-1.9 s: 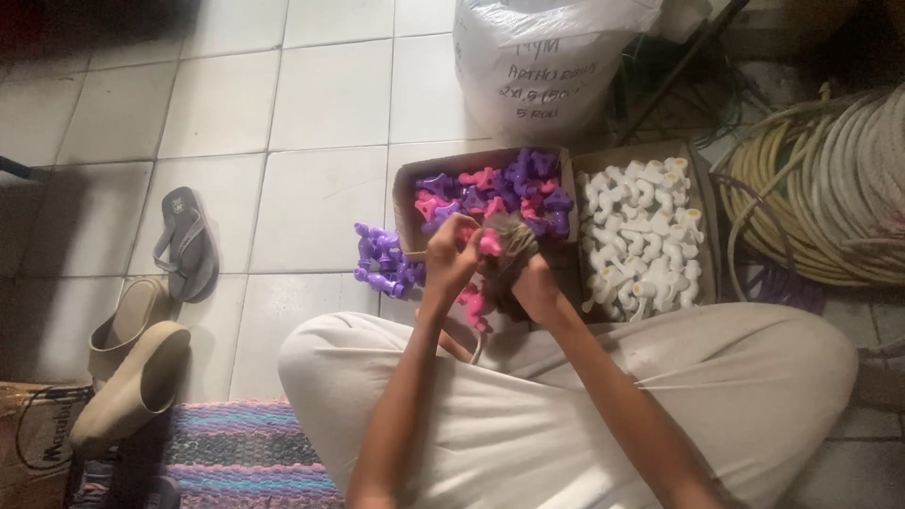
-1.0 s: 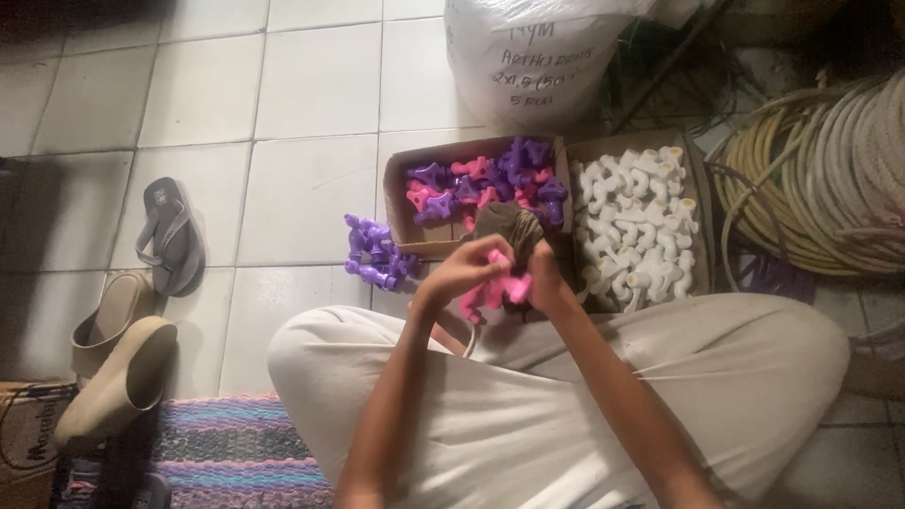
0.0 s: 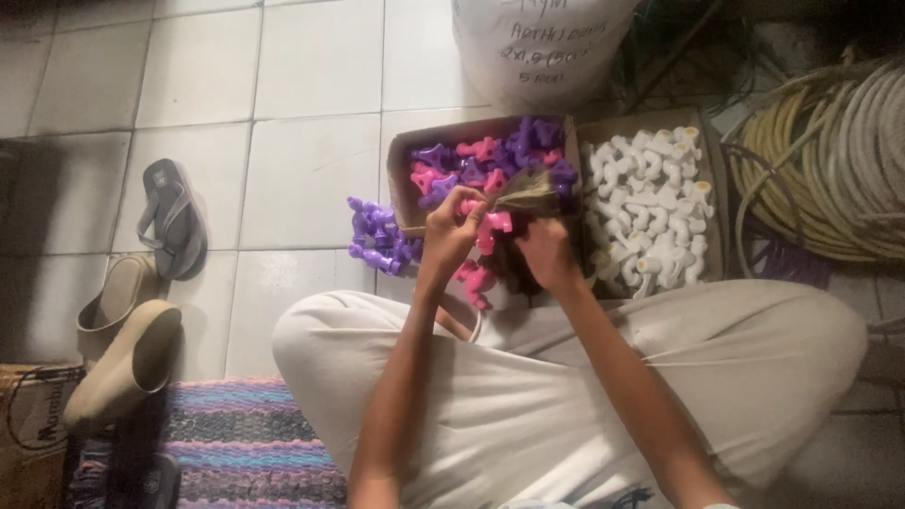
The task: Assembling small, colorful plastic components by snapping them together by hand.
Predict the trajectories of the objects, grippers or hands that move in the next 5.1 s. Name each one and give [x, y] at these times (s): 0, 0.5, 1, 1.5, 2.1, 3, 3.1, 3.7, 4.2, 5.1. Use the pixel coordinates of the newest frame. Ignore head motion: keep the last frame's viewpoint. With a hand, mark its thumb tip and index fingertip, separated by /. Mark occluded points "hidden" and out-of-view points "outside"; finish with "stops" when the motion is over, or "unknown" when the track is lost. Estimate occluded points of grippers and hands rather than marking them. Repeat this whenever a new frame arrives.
pink plastic faucet body: [489, 221] [485, 220] [486, 221] [496, 222] [503, 230] [499, 231] [499, 232] [492, 219] [492, 218] [475, 205]
olive-brown rag: [527, 197] [558, 180] [510, 209] [516, 206] [521, 208] [519, 209] [518, 209] [518, 211] [514, 213] [506, 222]
left hand: [489, 205]/[488, 201] [480, 206]/[480, 204] [485, 212]/[486, 205] [498, 213]/[495, 205] [502, 220]/[503, 213] [503, 223]/[500, 217] [503, 222]/[500, 217] [488, 209]/[485, 205] [488, 210]/[486, 205] [469, 200]/[467, 197]
right hand: [535, 209]/[535, 220] [608, 194]/[573, 166] [523, 222]/[510, 212] [528, 209]/[504, 227] [535, 204]/[503, 200] [538, 195]/[511, 201] [540, 198]/[513, 205] [513, 216]/[494, 211] [512, 215]/[489, 207] [502, 233]/[513, 229]

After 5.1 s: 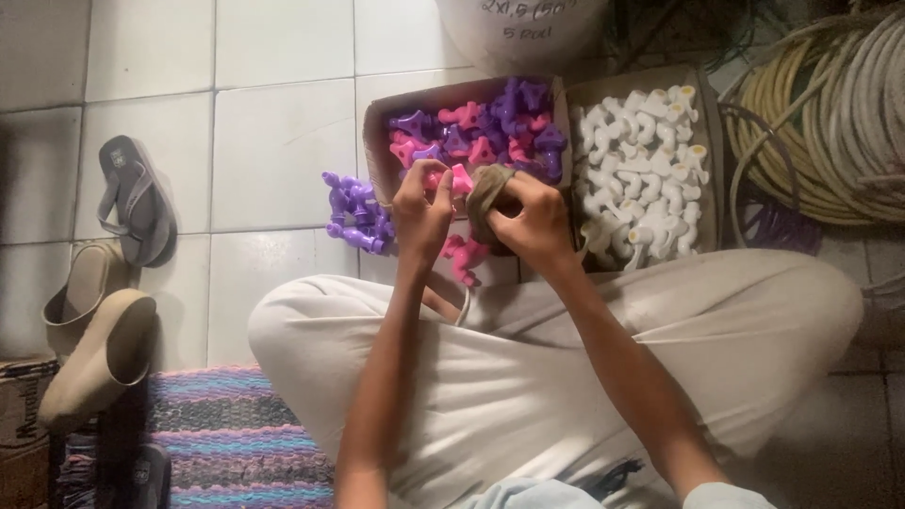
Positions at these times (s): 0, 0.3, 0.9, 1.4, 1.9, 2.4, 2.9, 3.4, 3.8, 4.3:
pink plastic faucet body: [455, 180] [458, 190] [451, 187] [476, 199] [465, 211] [456, 218] [448, 225] [458, 225] [467, 219] [486, 233]
olive-brown rag: [489, 197] [486, 193] [483, 194] [509, 196] [488, 219] [478, 229] [481, 245] [486, 248] [490, 229] [514, 220]
left hand: [449, 173]/[446, 170] [462, 179]/[461, 177] [463, 180]/[466, 178] [481, 186]/[483, 178] [450, 193]/[476, 218] [434, 193]/[470, 222] [465, 195]/[460, 218] [476, 196]/[470, 216] [479, 210]/[478, 212] [462, 183]/[470, 204]
right hand: [486, 208]/[498, 204] [487, 198]/[488, 155] [469, 205]/[469, 165] [498, 184]/[496, 186] [478, 208]/[480, 206] [463, 225]/[470, 219] [488, 201]/[474, 229] [490, 198]/[479, 232] [467, 223]/[474, 216] [517, 166]/[501, 178]

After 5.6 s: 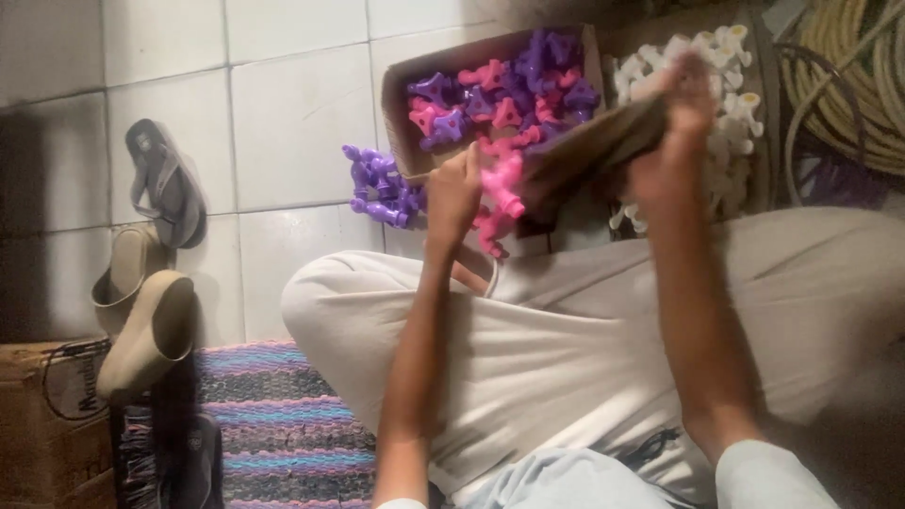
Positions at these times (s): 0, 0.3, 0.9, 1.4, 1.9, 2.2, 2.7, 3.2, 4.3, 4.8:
pink plastic faucet body: [501, 184] [510, 161] [467, 125] [523, 123] [528, 126] [531, 129] [470, 163] [536, 209] [554, 237] [554, 237]
olive-brown rag: [594, 148] [615, 148] [495, 140] [545, 156] [544, 161] [555, 164] [654, 127] [672, 131] [735, 109] [555, 139]
purple plastic faucet body: hidden hidden hidden hidden hidden hidden hidden hidden [547, 91] [503, 129]
left hand: [477, 147]/[473, 184] [478, 140]/[496, 169] [468, 149]/[456, 136] [523, 147]/[516, 141] [528, 155]/[520, 151] [525, 158]/[522, 148] [449, 163]/[456, 173] [525, 205]/[534, 199] [557, 113]/[543, 88] [488, 125]/[493, 104]
right hand: [675, 69]/[671, 73] [686, 76]/[667, 60] [519, 150]/[513, 137] [542, 167]/[520, 154] [541, 179]/[522, 155] [577, 170]/[559, 161] [718, 107]/[703, 94] [708, 99]/[714, 83] [763, 96]/[772, 70] [520, 164]/[532, 130]

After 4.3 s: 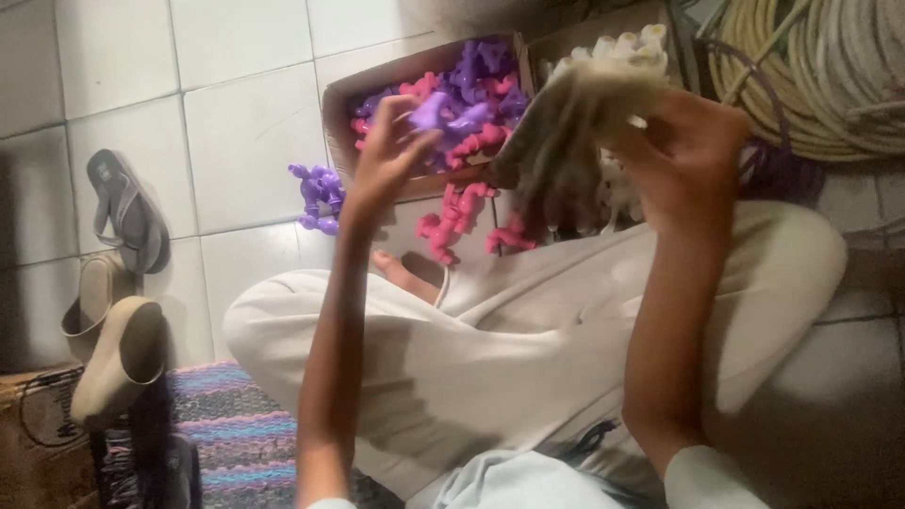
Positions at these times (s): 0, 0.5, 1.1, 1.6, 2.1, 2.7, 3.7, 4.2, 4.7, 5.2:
olive-brown rag: [568, 134] [437, 163] [433, 166] [386, 183] [392, 184] [455, 224] [464, 206] [468, 196] [450, 210] [456, 164]
purple plastic faucet body: [431, 116] [392, 155] [393, 174] [354, 170] [352, 172] [451, 190] [460, 195] [444, 187] [433, 187] [401, 171]
left hand: [440, 137]/[432, 112] [372, 154]/[383, 131] [353, 151]/[379, 146] [325, 156]/[349, 147] [317, 155]/[339, 147] [437, 186]/[441, 180] [475, 207]/[460, 189] [450, 181]/[442, 168] [409, 163]/[424, 164] [380, 155]/[390, 151]
right hand: [589, 122]/[592, 98] [407, 188]/[414, 155] [432, 154]/[415, 148] [394, 220]/[393, 225] [412, 181]/[405, 205] [442, 163]/[440, 169] [449, 156]/[452, 181] [473, 150]/[469, 184] [448, 154]/[455, 176] [506, 115]/[493, 125]

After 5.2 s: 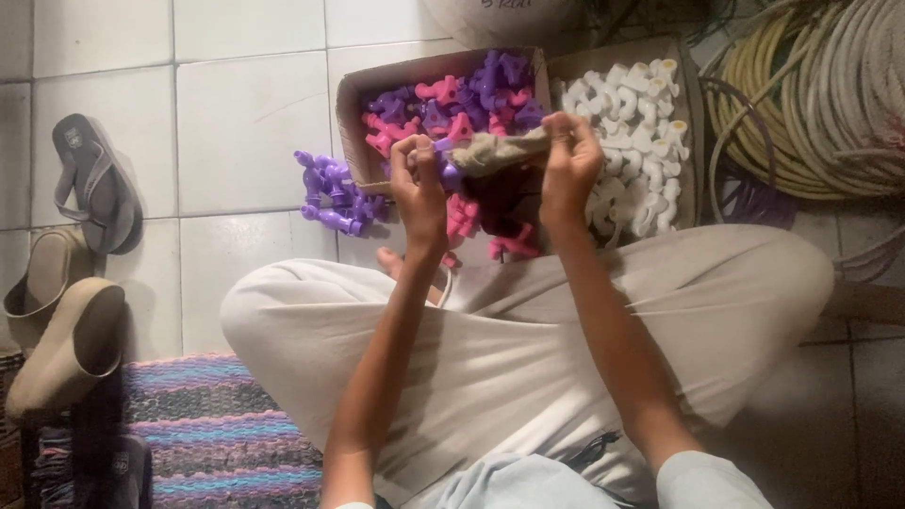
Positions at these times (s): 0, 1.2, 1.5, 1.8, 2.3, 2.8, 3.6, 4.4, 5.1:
olive-brown rag: [501, 158] [486, 167] [479, 170] [479, 198] [496, 206] [503, 227] [511, 199] [505, 178] [478, 149]
purple plastic faucet body: [445, 160] [444, 129] [448, 131] [462, 136] [489, 165] [500, 172] [482, 187] [470, 172] [458, 185]
left hand: [430, 140]/[435, 139] [430, 143]/[430, 140] [432, 144]/[440, 142] [461, 148]/[456, 143] [490, 177]/[467, 175] [510, 192]/[496, 149] [468, 160]/[481, 169] [448, 149]/[465, 153] [442, 158]/[460, 174]
right hand: [559, 115]/[542, 124] [518, 142]/[512, 112] [494, 152]/[484, 113] [484, 160]/[469, 130] [518, 143]/[505, 155] [514, 153]/[491, 180] [533, 129]/[513, 137] [511, 164]/[507, 123] [483, 176]/[454, 139]

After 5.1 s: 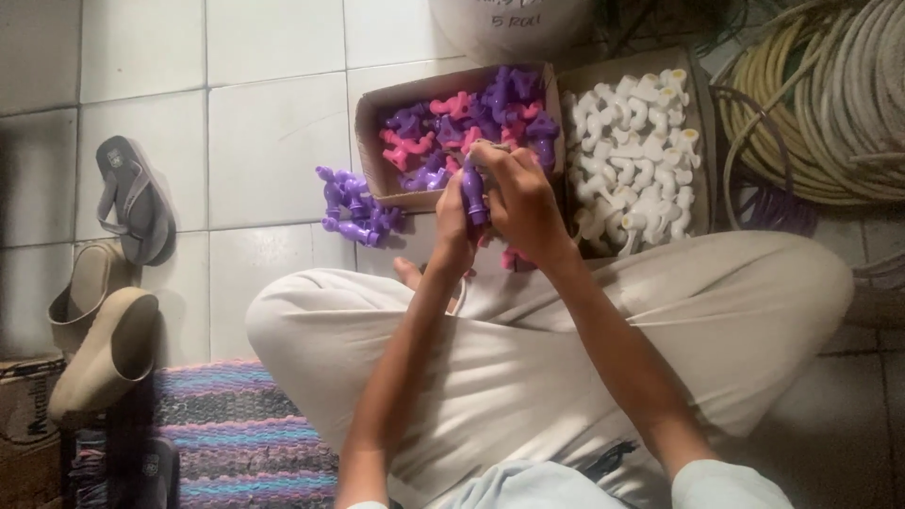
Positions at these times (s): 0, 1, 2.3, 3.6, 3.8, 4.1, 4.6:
olive-brown rag: [492, 158] [503, 184] [504, 200] [501, 204] stops
purple plastic faucet body: [474, 194] [462, 167] [462, 188] [463, 165] stops
left hand: [458, 169]/[476, 183] [456, 164]/[460, 160] [469, 164]/[468, 164] [461, 159]/[454, 139] [467, 156]/[452, 137] [471, 156]/[455, 137] [472, 159]/[469, 152]
right hand: [498, 184]/[469, 150] [503, 177]/[514, 122] [508, 164]/[508, 160] [490, 172]/[492, 155] [487, 169]/[486, 154] [491, 167]/[490, 152] [491, 162]/[494, 157]

